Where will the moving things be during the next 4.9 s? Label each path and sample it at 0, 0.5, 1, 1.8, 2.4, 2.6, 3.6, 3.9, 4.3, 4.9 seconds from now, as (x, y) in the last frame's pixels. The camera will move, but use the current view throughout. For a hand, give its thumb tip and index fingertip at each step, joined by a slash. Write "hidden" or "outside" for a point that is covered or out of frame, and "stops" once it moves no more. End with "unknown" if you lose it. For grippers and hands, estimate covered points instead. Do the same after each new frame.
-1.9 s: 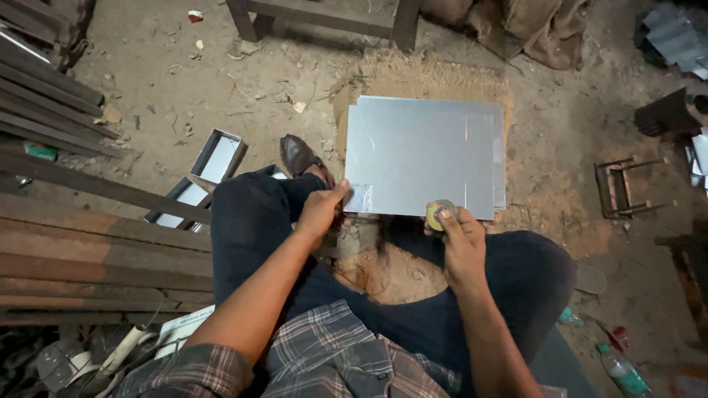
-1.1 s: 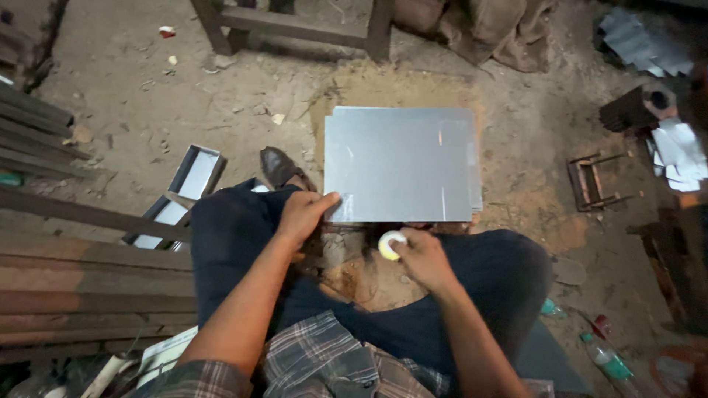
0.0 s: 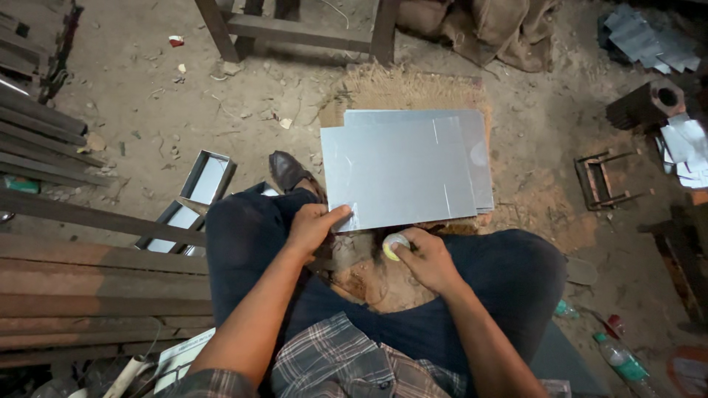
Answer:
small yellow and grey disc: (396, 247) (394, 247) (400, 244) (391, 224) (374, 199) (372, 201) (370, 248) (386, 225) (375, 203) (376, 219)
left hand: (346, 209)/(338, 228) (345, 212)/(345, 221) (351, 210)/(354, 218) (352, 209)/(351, 219) (358, 210)/(354, 225) stops
right hand: (393, 245)/(394, 238) (395, 251)/(395, 239) (399, 244)/(401, 237) (388, 222)/(391, 226) (369, 198)/(379, 201) (369, 200)/(378, 203) (364, 246)/(370, 244) (380, 224)/(388, 224) (368, 205)/(377, 205) (371, 219)/(381, 221)

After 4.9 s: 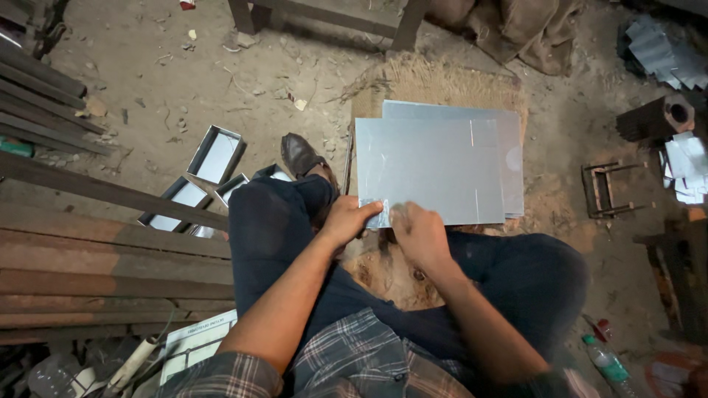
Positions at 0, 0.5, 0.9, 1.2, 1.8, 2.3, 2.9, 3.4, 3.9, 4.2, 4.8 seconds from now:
small yellow and grey disc: (398, 216) (401, 224) (397, 215) (399, 197) (397, 203) (404, 227) (399, 216) (399, 221) (390, 237) (395, 205) (359, 189)
right hand: (394, 215)/(403, 218) (395, 223)/(405, 223) (392, 212)/(400, 214) (392, 194)/(403, 200) (393, 200)/(398, 202) (403, 227)/(411, 222) (396, 216)/(404, 220) (396, 221)/(405, 221) (383, 236)/(387, 232) (398, 208)/(402, 209) (361, 194)/(360, 188)

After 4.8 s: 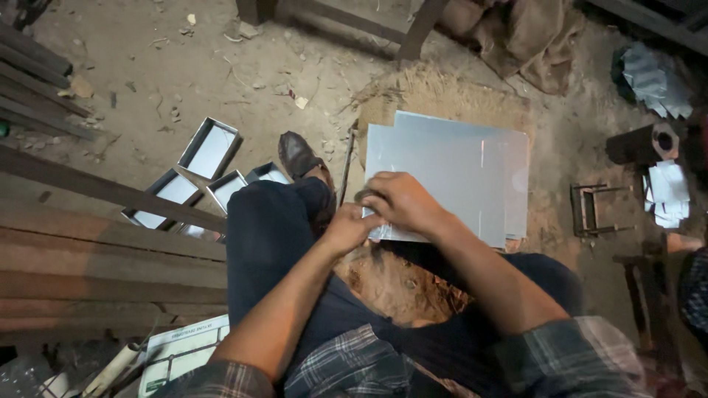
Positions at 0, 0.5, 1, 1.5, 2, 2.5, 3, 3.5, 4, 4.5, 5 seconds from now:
large rectangular metal sheet: (436, 187) (434, 186) (429, 184) (429, 184) (431, 186) (431, 187) (432, 189) (429, 187) (439, 186) (446, 189) (450, 181)
small shiny square metal template: (375, 223) (375, 224) (371, 223) (371, 224) (374, 224) (373, 224) (371, 225) (365, 223) (387, 241) (372, 228) (364, 193)
small yellow and grey disc: (366, 198) (371, 201) (378, 200) (391, 202) (392, 205) (391, 203) (433, 226) (420, 255) (456, 238) (470, 237) (478, 235)
left hand: (384, 218)/(379, 227) (381, 217)/(379, 229) (378, 216)/(377, 226) (377, 216)/(376, 226) (378, 217)/(376, 227) (377, 218)/(374, 229) (378, 216)/(371, 230) (374, 214)/(368, 217) (381, 239)/(375, 249) (361, 216)/(361, 228) (356, 194)/(359, 192)
right hand: (368, 203)/(366, 197) (370, 206)/(369, 201) (376, 204)/(375, 199) (389, 205)/(389, 202) (384, 208)/(383, 204) (386, 207)/(385, 204) (425, 227)/(429, 226) (415, 252)/(407, 250) (459, 232)/(449, 230) (473, 231)/(464, 224) (479, 228)/(469, 223)

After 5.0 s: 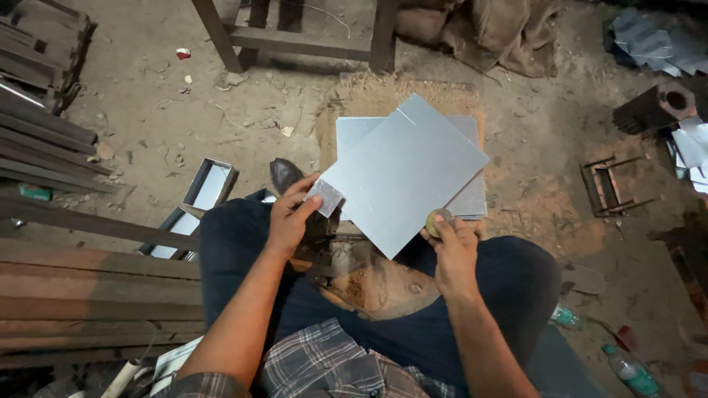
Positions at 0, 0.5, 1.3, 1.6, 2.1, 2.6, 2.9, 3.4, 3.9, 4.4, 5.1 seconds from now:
large rectangular metal sheet: (404, 175) (393, 169) (392, 168) (393, 169) (390, 168) (387, 169) stops
small shiny square metal template: (324, 198) (318, 201) (343, 220) (349, 222) (348, 225) stops
small yellow and grey disc: (439, 223) (452, 218) (449, 217) (439, 220) (430, 224) (429, 222) (422, 227) stops
left hand: (315, 200)/(320, 198) (310, 201)/(317, 209) (335, 219)/(327, 225) (340, 221)/(334, 226) (339, 223)/(331, 229) (340, 227)/(331, 228) (338, 223)/(332, 227) (339, 224)/(332, 228) (339, 235)/(326, 215) (345, 248)/(341, 212) (347, 250)/(333, 204)
right hand: (438, 217)/(430, 213) (452, 212)/(452, 197) (448, 215)/(459, 203) (439, 216)/(446, 204) (429, 220)/(442, 205) (428, 220)/(430, 210) (419, 225)/(425, 212) (419, 226)/(414, 218) stops

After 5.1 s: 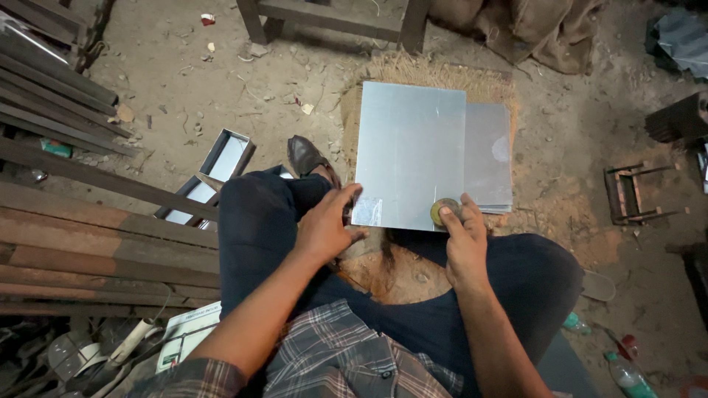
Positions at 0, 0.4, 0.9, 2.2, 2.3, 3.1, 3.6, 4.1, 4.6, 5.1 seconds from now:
small yellow and grey disc: (446, 213) (445, 213) (447, 212) (443, 215) (432, 218) (404, 216) (399, 211) (400, 206) (406, 202) (408, 209)
left hand: (368, 232)/(357, 185) (368, 232)/(356, 202) (369, 229)/(354, 217) (350, 205)/(351, 221) (360, 200)/(353, 226) (374, 209)/(366, 222) (374, 211)/(369, 223) (376, 212)/(371, 225) (376, 214)/(373, 224) (369, 207)/(363, 221)
right hand: (446, 210)/(439, 205) (445, 211)/(440, 204) (446, 209)/(441, 202) (441, 214)/(435, 214) (429, 217)/(425, 215) (400, 220)/(412, 201) (400, 218)/(410, 197) (400, 213)/(412, 192) (408, 207)/(417, 188) (407, 212)/(414, 193)

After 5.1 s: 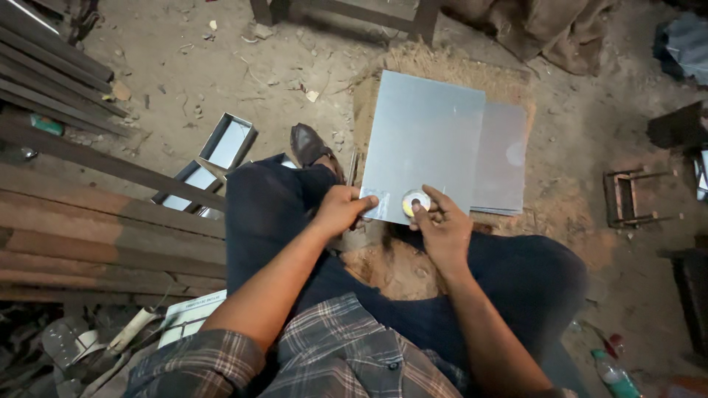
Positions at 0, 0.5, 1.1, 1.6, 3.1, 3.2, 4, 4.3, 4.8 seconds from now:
small yellow and grey disc: (416, 203) (418, 204) (419, 204) (421, 205) (400, 185) (401, 186) (398, 190) (399, 187) (398, 197)
left hand: (377, 199)/(370, 214) (369, 190)/(367, 206) (349, 183)/(354, 200) (357, 184)/(355, 201) (381, 197)/(375, 211) stops
right hand: (415, 206)/(423, 188) (417, 208)/(424, 187) (419, 208)/(426, 189) (421, 208)/(429, 188) (394, 197)/(402, 166) (394, 199)/(400, 167) (402, 194)/(402, 169) (399, 192)/(404, 170) (400, 206)/(404, 180)

